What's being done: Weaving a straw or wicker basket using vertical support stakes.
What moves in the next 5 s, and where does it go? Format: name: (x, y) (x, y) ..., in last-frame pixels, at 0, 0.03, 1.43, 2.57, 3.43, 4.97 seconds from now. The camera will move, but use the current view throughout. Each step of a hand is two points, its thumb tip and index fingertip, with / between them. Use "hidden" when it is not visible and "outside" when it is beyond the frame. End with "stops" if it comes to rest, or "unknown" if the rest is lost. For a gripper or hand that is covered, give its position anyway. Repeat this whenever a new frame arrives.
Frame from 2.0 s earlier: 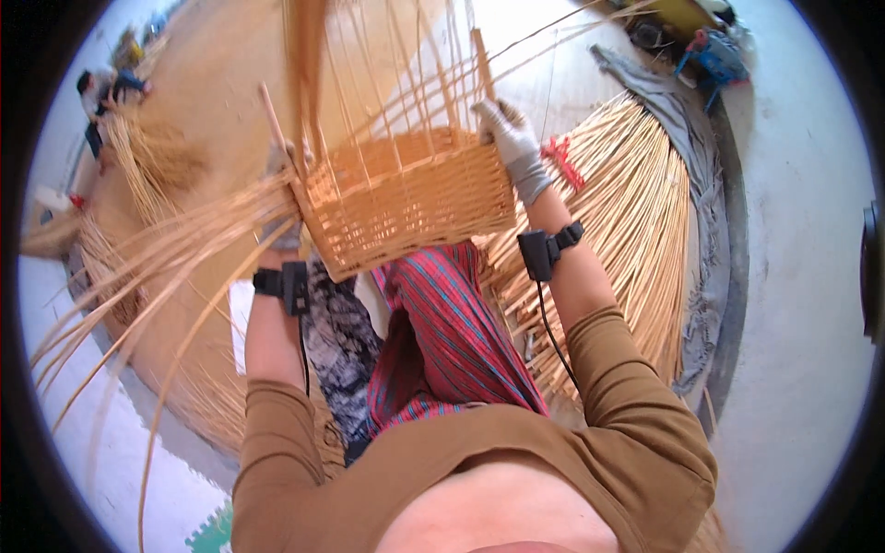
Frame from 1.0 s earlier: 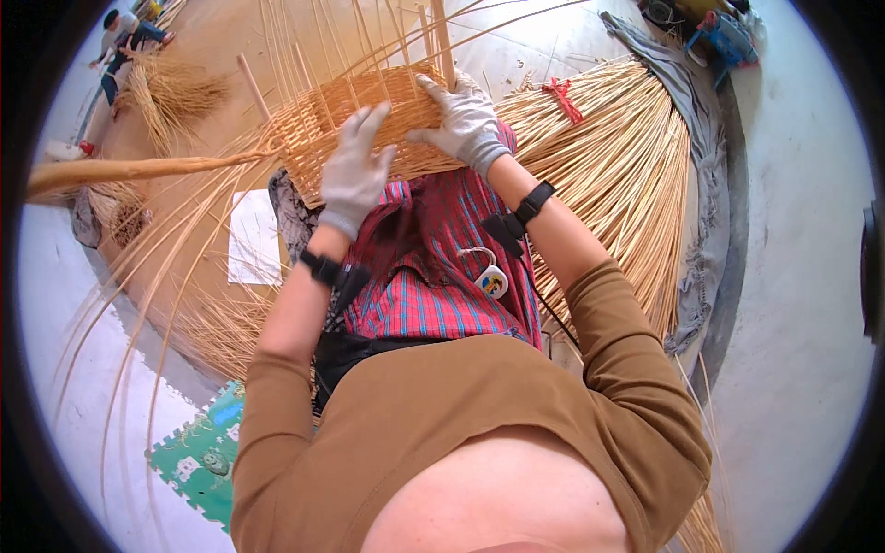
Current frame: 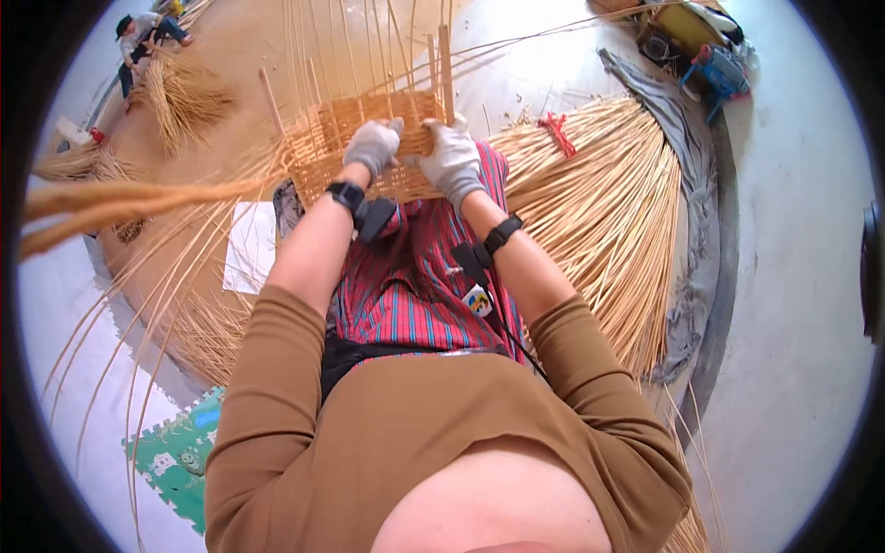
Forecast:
partly woven wicker basket: (366, 147) (370, 144) (389, 139) (372, 153) (383, 149) (366, 150)
left hand: (401, 120)/(394, 136) (402, 122)/(396, 134) (324, 231)/(308, 217) (305, 202)/(300, 196) (309, 208)/(309, 210) (321, 194)/(300, 184)
right hand: (410, 157)/(430, 119) (412, 159)/(432, 120) (399, 213)/(412, 203) (338, 206)/(353, 202) (337, 167)/(343, 167) (417, 148)/(413, 148)

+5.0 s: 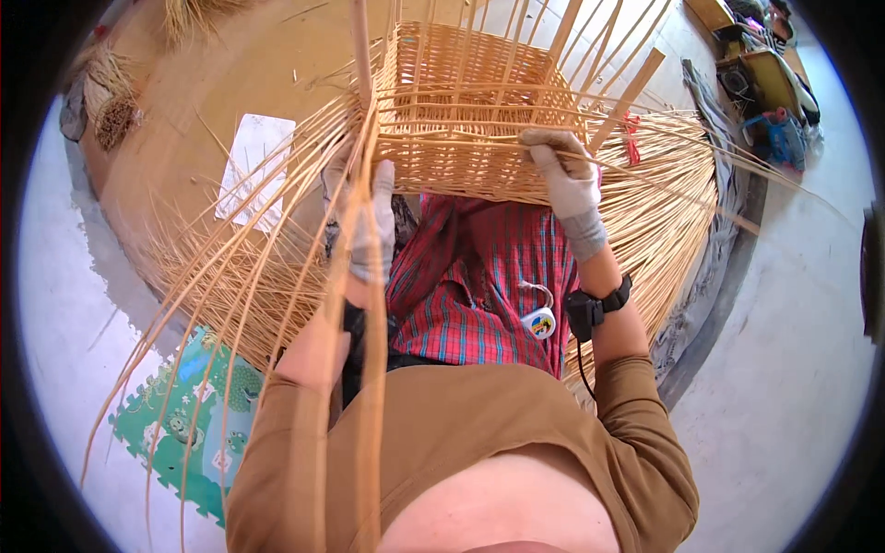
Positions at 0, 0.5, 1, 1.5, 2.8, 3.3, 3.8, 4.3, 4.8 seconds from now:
partly woven wicker basket: (470, 118) (481, 114) (481, 113) (480, 118) (487, 113) stops
left hand: (389, 161)/(354, 135) (424, 130)/(393, 99) (403, 127)/(391, 139) (406, 116)/(402, 123) (466, 113)/(459, 122) (502, 97)/(482, 71) (539, 117)/(528, 131) (562, 107)/(531, 125) (509, 151)/(499, 114)
right hand: (535, 140)/(529, 136) (530, 138)/(532, 131) (445, 57)/(457, 10) (445, 59)/(457, 15) (567, 92)/(590, 61) (568, 159)/(566, 141) (641, 119)/(663, 99) (633, 40)/(641, 9) (610, 127)/(612, 104)

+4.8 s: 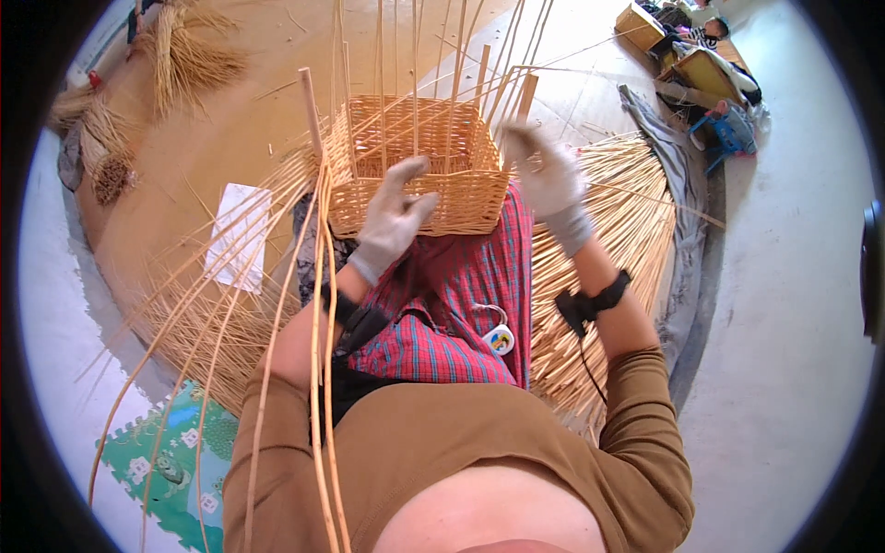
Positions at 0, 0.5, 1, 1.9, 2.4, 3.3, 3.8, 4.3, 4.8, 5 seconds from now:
left hand: (433, 191)/(421, 163) (396, 138)/(398, 114) (346, 150)/(348, 127) (320, 185)/(319, 163) (315, 193)/(311, 169) (364, 223)/(360, 182) (369, 170)/(370, 151) (380, 162)/(377, 160) (421, 162)/(407, 154) (432, 162)/(427, 179)
right hand: (506, 147)/(503, 128) (319, 149)/(365, 117) (335, 114)/(346, 106) (335, 124)/(397, 117) (332, 117)/(336, 99) (431, 179)/(420, 174) (433, 173)/(436, 170) (471, 171)/(474, 157) (486, 182)/(490, 174) (441, 110)/(444, 81)

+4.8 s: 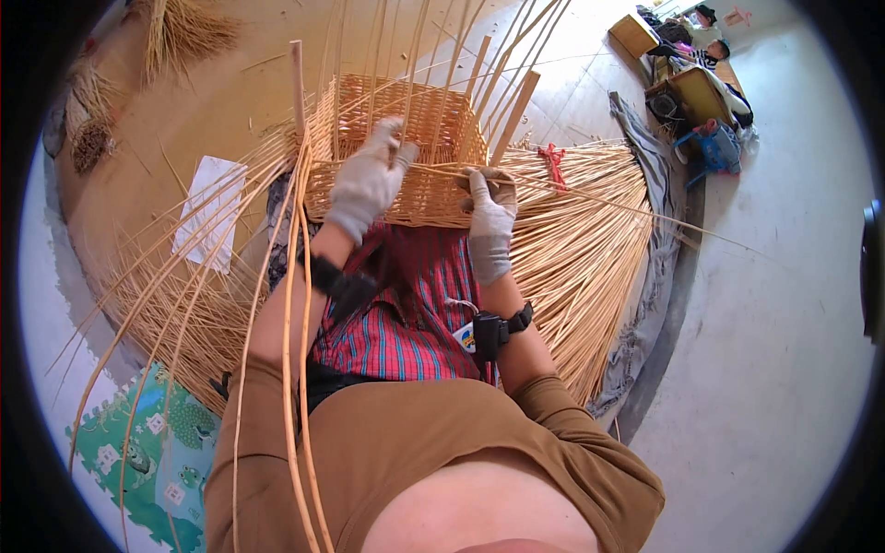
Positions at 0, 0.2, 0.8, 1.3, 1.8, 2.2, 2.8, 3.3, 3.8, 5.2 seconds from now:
left hand: (411, 147)/(398, 137) (422, 148)/(415, 165) (444, 192)/(467, 154) (393, 250)/(411, 228) (270, 260)/(263, 258) (276, 231)/(284, 196) (285, 199)/(291, 179) (353, 163)/(332, 142) (343, 156)/(332, 147) (403, 130)/(386, 120)
right hand: (475, 175)/(479, 167) (440, 96)/(448, 67) (516, 96)/(526, 72) (463, 194)/(487, 160) (379, 244)/(372, 233) (277, 343)/(259, 306) (456, 133)/(428, 154) (440, 151)/(442, 142) (354, 50)/(370, 9) (504, 174)/(504, 167)

